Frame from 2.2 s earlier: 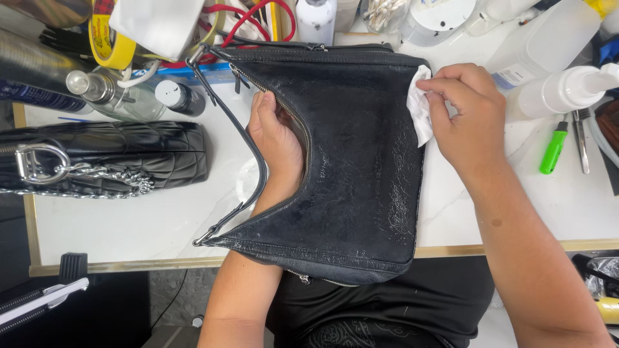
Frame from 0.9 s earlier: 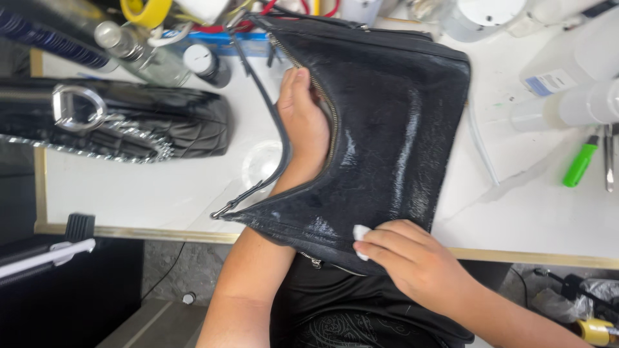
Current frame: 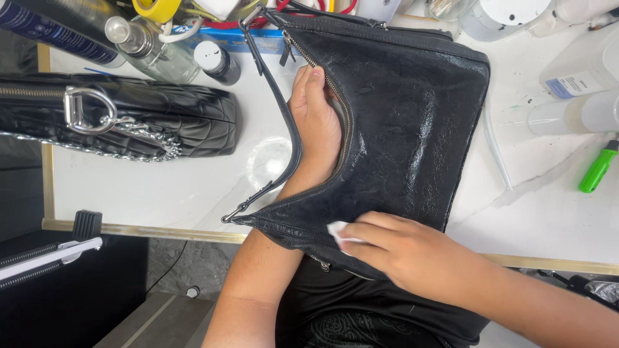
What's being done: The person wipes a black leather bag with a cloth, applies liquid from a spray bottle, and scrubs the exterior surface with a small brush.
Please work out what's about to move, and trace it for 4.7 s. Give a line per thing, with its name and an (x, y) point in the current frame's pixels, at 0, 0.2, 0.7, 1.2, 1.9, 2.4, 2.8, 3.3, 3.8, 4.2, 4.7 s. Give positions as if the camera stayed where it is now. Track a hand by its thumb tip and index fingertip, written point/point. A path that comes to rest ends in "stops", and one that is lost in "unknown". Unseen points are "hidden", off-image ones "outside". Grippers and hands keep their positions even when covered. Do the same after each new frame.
white wiping cloth: (339, 232) (381, 239) (298, 198) (398, 103) (440, 149) (398, 230) (446, 115) (424, 167) (407, 178) (407, 152) (381, 176)
right hand: (366, 261)/(341, 243) (395, 262)/(378, 249) (310, 216)/(300, 200) (403, 113)/(405, 104) (438, 168)/(430, 162) (408, 246)/(399, 242) (443, 124)/(444, 114) (433, 179)/(431, 166) (423, 194)/(419, 183) (404, 166)/(407, 152) (391, 198)/(381, 186)

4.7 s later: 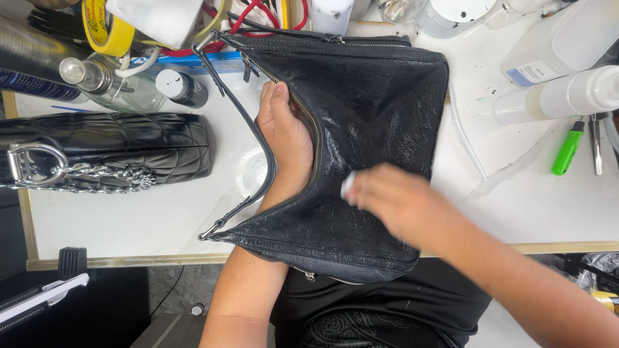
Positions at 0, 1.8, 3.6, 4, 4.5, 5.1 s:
black leather shoulder bag: (366, 153) (367, 160) (356, 166) (366, 155) (363, 159) (362, 164)
white wiping cloth: (157, 17) (157, 17) hidden hidden (338, 53) (309, 60)
left hand: (278, 84)/(296, 92) (278, 81)/(294, 94) (284, 84)/(299, 98) (283, 81)/(298, 97) (278, 86)/(298, 79) (271, 89)/(293, 79)

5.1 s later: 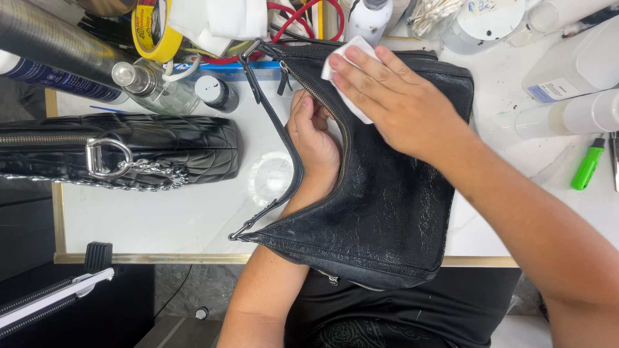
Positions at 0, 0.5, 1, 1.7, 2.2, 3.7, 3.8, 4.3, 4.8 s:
white wiping cloth: (348, 72) (399, 115) (367, 146) (421, 178) (428, 179) (348, 234) (331, 232) (316, 238) (434, 167)
left hand: (303, 98)/(325, 89) (305, 95)/(325, 100) (306, 93)/(322, 106) (303, 93)/(322, 100) stops
right hand: (367, 101)/(336, 71) (398, 165)/(384, 112) (361, 210)/(356, 140) (412, 246)/(406, 180) (406, 244)/(418, 176) (363, 250)/(342, 240) (346, 257)/(322, 243) (336, 268)/(315, 250) (427, 185)/(427, 171)

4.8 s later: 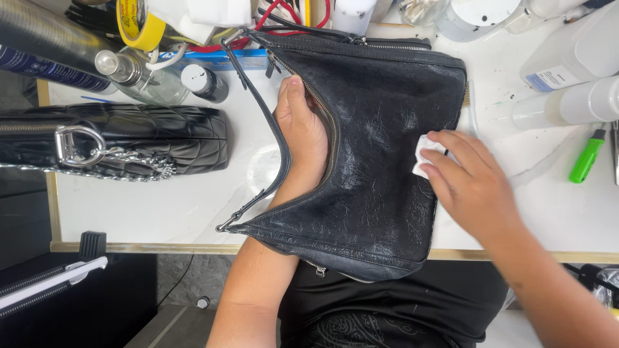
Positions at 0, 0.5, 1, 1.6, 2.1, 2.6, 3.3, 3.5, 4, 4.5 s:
white wiping cloth: (427, 155) (410, 238) (441, 90) (300, 45) (332, 84) (391, 204) (397, 224) (423, 141) (444, 152) (462, 152)
right hand: (419, 174)/(419, 159) (424, 253)/(408, 242) (444, 91)/(445, 85) (314, 68)/(308, 46) (342, 100)/(335, 84) (406, 221)/(396, 213) (398, 244)/(400, 235) (418, 170)/(423, 161) (451, 151)/(445, 129) (467, 152)/(494, 100)

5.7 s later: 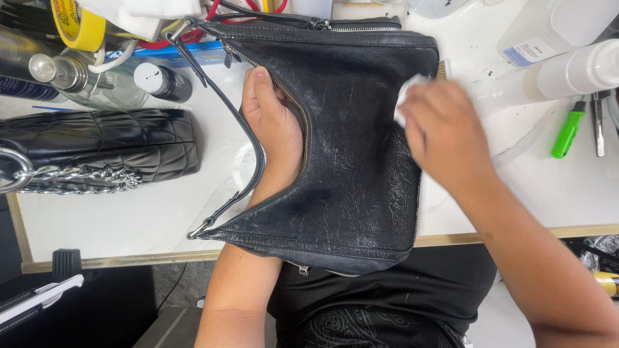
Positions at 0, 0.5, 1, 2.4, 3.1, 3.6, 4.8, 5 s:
white wiping cloth: (408, 99) (401, 195) (372, 51) (306, 74) (401, 110) (387, 166) (412, 98) (374, 75)
left hand: (259, 72)/(281, 84) (263, 70)/(288, 89) (262, 67)/(288, 63) (262, 85)/(260, 54) (266, 77)/(267, 51) (267, 75)/(269, 52) stops
right hand: (408, 116)/(405, 110) (411, 219)/(401, 209) (380, 62)/(380, 55) (315, 83)/(303, 75) (401, 127)/(395, 112) (375, 183)/(377, 142) (397, 100)/(415, 87) (357, 84)/(378, 76)

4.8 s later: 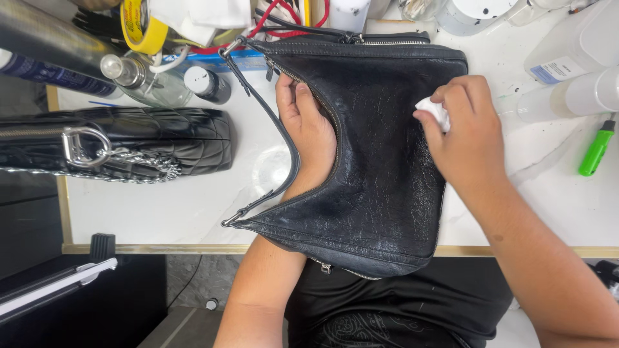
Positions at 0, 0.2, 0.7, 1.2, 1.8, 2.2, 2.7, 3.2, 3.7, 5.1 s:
black leather shoulder bag: (382, 157) (383, 156) (380, 175) (389, 158) (378, 164) (378, 166) (332, 154) (397, 175) (377, 178) (398, 199)
white wiping cloth: (433, 112) (400, 89) (332, 86) (323, 213) (486, 129) (519, 139) (572, 157) stops
left hand: (299, 84)/(302, 64) (300, 84)/(302, 64) (283, 90)/(292, 66) (295, 85)/(300, 68) (289, 78)/(294, 65) (301, 74)/(311, 64) (298, 97)/(269, 65) (390, 129)/(382, 100) (330, 152)/(276, 104) (217, 213)/(167, 186)
right hand: (419, 114)/(437, 101) (383, 98)/(404, 91) (337, 105)/(331, 88) (326, 227)/(323, 214) (453, 160)/(461, 156) (487, 128)/(506, 102) (429, 182)/(446, 152) (423, 282)/(454, 233) (400, 276)/(395, 250) (461, 104)/(462, 112)

